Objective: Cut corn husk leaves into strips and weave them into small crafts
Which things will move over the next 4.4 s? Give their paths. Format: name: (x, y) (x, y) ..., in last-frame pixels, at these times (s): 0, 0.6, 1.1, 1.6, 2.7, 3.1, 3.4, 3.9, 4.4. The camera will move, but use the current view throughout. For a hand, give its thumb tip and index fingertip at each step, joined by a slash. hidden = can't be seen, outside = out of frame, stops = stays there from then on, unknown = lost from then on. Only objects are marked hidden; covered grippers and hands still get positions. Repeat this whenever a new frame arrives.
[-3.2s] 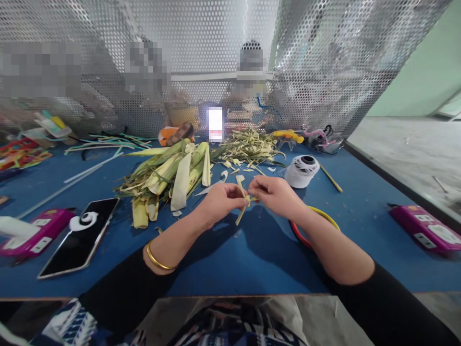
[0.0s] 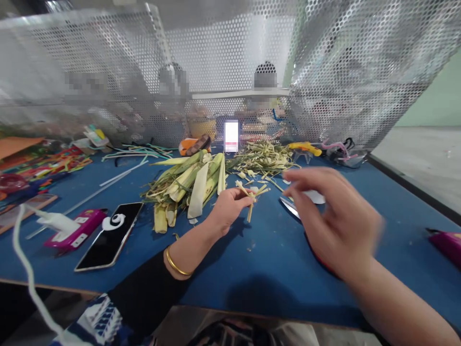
small woven corn husk craft: (252, 196) (254, 197) (254, 197) (253, 196) (267, 215) (256, 199) (254, 198) (257, 206) (268, 219)
left hand: (257, 199)/(257, 196) (261, 199)/(256, 196) (262, 199)/(257, 195) (260, 198)/(256, 195) (274, 221)/(271, 213) (262, 202)/(260, 198) (258, 201)/(257, 199) (260, 210)/(260, 208) (275, 225)/(266, 218)

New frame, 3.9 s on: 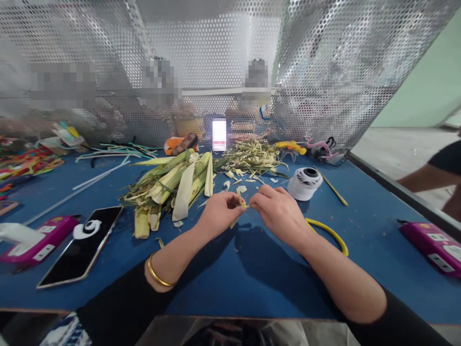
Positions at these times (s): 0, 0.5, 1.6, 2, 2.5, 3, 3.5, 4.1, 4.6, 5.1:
small woven corn husk craft: (243, 206) (253, 219) (239, 201) (251, 217) (245, 200) (239, 197) (241, 194) (242, 201) (254, 218) (247, 203)
left hand: (246, 209)/(246, 207) (260, 225)/(252, 217) (245, 206)/(245, 205) (258, 224)/(251, 217) (251, 203)/(248, 199) (244, 198)/(242, 197) (248, 197)/(244, 197) (248, 203)/(243, 199) (261, 226)/(254, 217) (253, 206)/(251, 201)
right hand: (255, 201)/(251, 208) (255, 207)/(257, 209) (250, 205)/(246, 213) (255, 205)/(255, 210) (250, 204)/(252, 207) (253, 207)/(247, 215) (253, 199)/(253, 203) (254, 202)/(251, 209) (256, 210)/(261, 216) (250, 204)/(251, 208)

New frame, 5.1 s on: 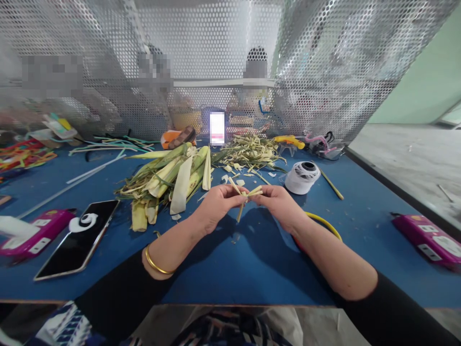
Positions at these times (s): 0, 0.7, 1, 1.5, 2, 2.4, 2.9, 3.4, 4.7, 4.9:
small woven corn husk craft: (244, 196) (241, 195) (241, 197) (250, 209) (246, 197) (246, 196) (241, 195) (242, 202) (245, 195) (247, 195)
left hand: (251, 199)/(249, 194) (246, 196)/(243, 194) (246, 202)/(243, 200) (257, 216)/(251, 206) (252, 198)/(249, 196) (249, 198)/(246, 197) (249, 195)/(243, 194) (252, 204)/(247, 203) (245, 191)/(246, 196) (244, 190)/(247, 194)
right hand: (247, 197)/(249, 201) (249, 195)/(250, 201) (249, 195)/(249, 201) (253, 208)/(257, 213) (249, 197)/(252, 203) (249, 198)/(252, 201) (248, 195)/(249, 203) (252, 196)/(243, 202) (255, 188)/(251, 181) (254, 189)/(255, 192)

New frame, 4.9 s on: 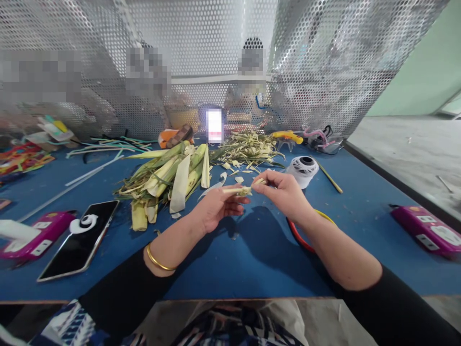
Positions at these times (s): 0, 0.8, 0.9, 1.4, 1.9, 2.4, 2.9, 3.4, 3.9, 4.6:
small woven corn husk craft: (245, 191) (240, 182) (238, 180) (241, 184) (238, 183) (238, 182) (249, 203) (241, 194) (244, 192) (241, 198)
left hand: (242, 187)/(246, 190) (245, 185)/(242, 181) (242, 182)/(239, 178) (245, 187)/(243, 182) (241, 184)/(238, 183) (239, 180)/(243, 185) (253, 198)/(251, 208) (241, 189)/(244, 198) (243, 189)/(245, 196) (243, 193)/(243, 203)
right hand: (252, 185)/(253, 188) (259, 178)/(259, 179) (251, 184)/(251, 188) (239, 198)/(246, 202) (249, 188)/(252, 192) (251, 186)/(256, 192) (251, 192)/(255, 195) (251, 190)/(250, 198) (250, 192)/(252, 197) (250, 192)/(249, 200)

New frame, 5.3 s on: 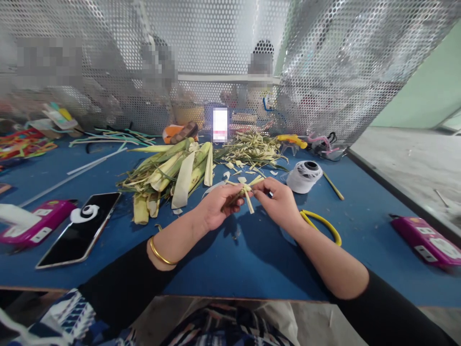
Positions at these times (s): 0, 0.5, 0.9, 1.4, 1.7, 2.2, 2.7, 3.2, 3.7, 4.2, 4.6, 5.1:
small woven corn husk craft: (246, 189) (245, 188) (246, 193) (246, 194) (243, 195) (241, 194) (242, 193) (238, 188) (234, 186) (225, 177) stops
red and yellow handled scissors: (303, 216) (303, 216) (303, 216) (303, 216) (303, 216) (303, 216) (303, 216) (300, 218) (307, 216) (274, 187) (269, 200) (269, 201)
left hand: (247, 187)/(247, 192) (246, 185)/(247, 190) (248, 190)/(251, 190) (248, 191)/(247, 196) (250, 193)/(247, 198) (248, 192)/(246, 196) (248, 191)/(245, 196) (242, 186)/(241, 194) (239, 183)/(238, 192) (231, 173)/(228, 178) (228, 170)/(228, 176) (228, 168)/(229, 174)
right hand: (255, 190)/(253, 196) (251, 188)/(248, 193) (248, 194)/(248, 194) (250, 195)/(251, 193) (251, 193)/(254, 187) (247, 194)/(248, 195) (261, 184)/(260, 179) (315, 235)/(305, 222) (311, 228)/(303, 206) (278, 194)/(257, 189) (277, 206)/(254, 205) (273, 209)/(253, 207)

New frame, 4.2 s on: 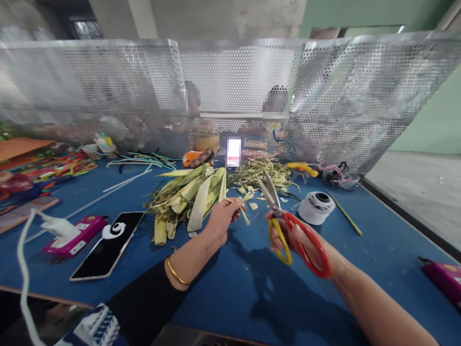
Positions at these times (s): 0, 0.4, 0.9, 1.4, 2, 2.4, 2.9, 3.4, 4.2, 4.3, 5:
red and yellow handled scissors: (287, 223) (282, 233) (283, 235) (280, 238) (279, 238) (278, 239) (277, 240) (289, 231) stops
left hand: (245, 201)/(242, 204) (243, 197)/(242, 202) (243, 196)/(243, 201) (246, 200)/(244, 203) (247, 204)/(246, 207) (248, 203)/(246, 207) (248, 202)/(246, 206) (254, 205)/(249, 202) (250, 203)/(244, 192) (249, 200)/(247, 198) (243, 197)/(246, 197)
right hand: (290, 227)/(270, 218) (290, 238)/(267, 234) (286, 242)/(266, 236) (268, 245)/(270, 243) (267, 243)/(264, 240) (266, 243)/(266, 245) (267, 242)/(267, 242) (276, 240)/(276, 220) (281, 238)/(271, 233) (285, 235)/(271, 234) (293, 221)/(269, 240)

